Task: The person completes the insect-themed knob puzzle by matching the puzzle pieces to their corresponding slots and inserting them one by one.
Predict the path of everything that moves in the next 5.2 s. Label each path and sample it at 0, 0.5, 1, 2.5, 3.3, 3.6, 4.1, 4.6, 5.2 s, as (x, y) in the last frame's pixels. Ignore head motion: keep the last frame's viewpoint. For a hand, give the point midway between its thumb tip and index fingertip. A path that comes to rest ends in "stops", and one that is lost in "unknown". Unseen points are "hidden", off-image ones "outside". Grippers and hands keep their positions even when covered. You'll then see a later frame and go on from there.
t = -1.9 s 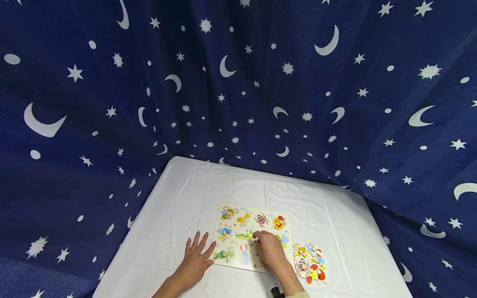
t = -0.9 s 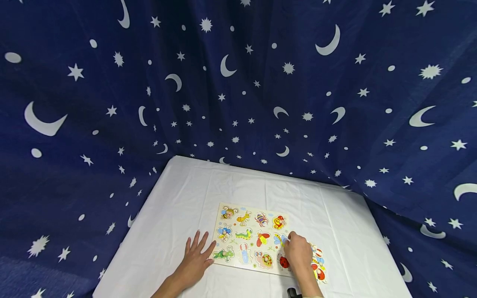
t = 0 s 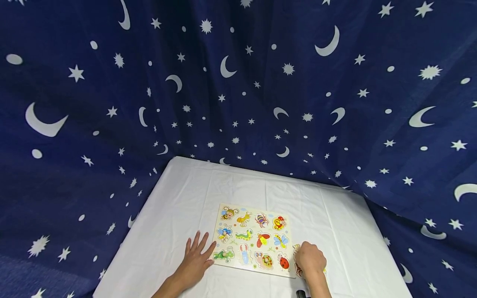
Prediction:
yellow ant puzzle piece: (297, 249) (297, 242) (287, 235) (260, 225) (245, 220) (242, 221) (240, 220) stops
right hand: (309, 260) (309, 248) (297, 237) (265, 228) (253, 223) (250, 222) stops

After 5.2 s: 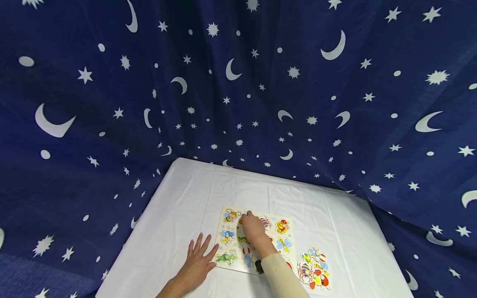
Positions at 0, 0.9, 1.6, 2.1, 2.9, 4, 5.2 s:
blue and red beetle puzzle piece: (317, 254) (317, 254) (317, 254) (317, 254) (317, 254) hidden (307, 243)
right hand: (250, 224) (249, 225) (252, 224) (253, 225) (266, 223) (322, 249) (320, 246)

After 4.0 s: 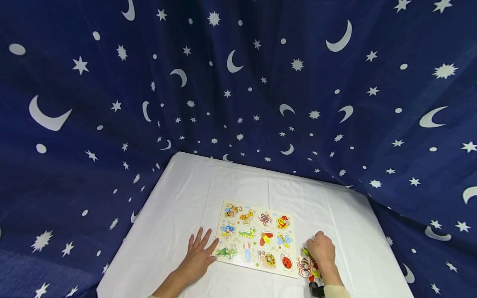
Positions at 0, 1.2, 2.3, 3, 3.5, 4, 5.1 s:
blue and red beetle puzzle piece: hidden (307, 238) (280, 230) (252, 249) (247, 251) stops
right hand: (322, 244) (320, 241) (288, 230) (260, 249) (252, 254) (251, 255) (277, 243)

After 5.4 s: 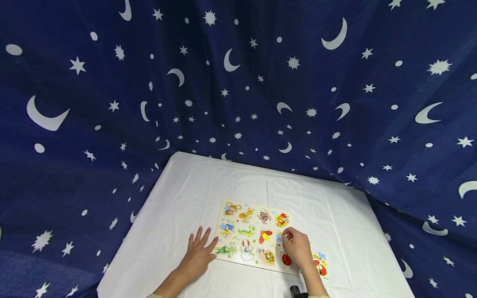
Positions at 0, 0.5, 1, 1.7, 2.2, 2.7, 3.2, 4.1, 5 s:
purple striped spider puzzle piece: (302, 264) (302, 264) (302, 264) (302, 264) (300, 269) (298, 264) (285, 240) (274, 233) (268, 219)
right hand: (289, 240) (308, 244) (310, 250) (314, 260) (305, 268) (308, 268) (297, 244) (282, 235) (276, 223)

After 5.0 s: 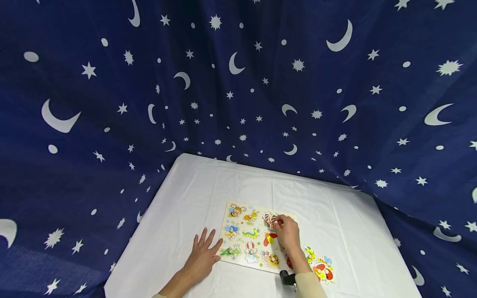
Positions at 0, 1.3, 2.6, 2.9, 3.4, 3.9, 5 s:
green caterpillar puzzle piece: (310, 254) (310, 254) (310, 254) (310, 254) (310, 254) (310, 254) (304, 238)
right hand: (281, 225) (275, 221) (294, 234) (301, 240) (309, 247) (318, 255) (313, 242)

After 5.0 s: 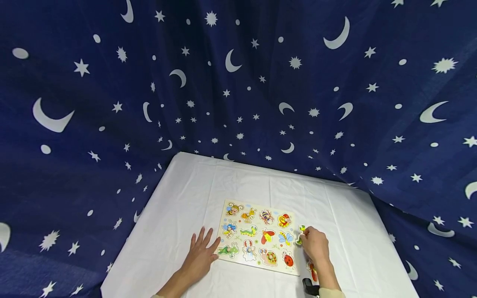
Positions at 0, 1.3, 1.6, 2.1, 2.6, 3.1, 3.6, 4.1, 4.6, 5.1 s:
green caterpillar puzzle piece: (301, 236) (258, 232) (255, 231) (247, 231) (243, 232) (243, 232) (244, 232) (249, 232) stops
right hand: (310, 239) (272, 235) (267, 234) (257, 234) (253, 235) (253, 236) (254, 235) (264, 232) (270, 236) (278, 240)

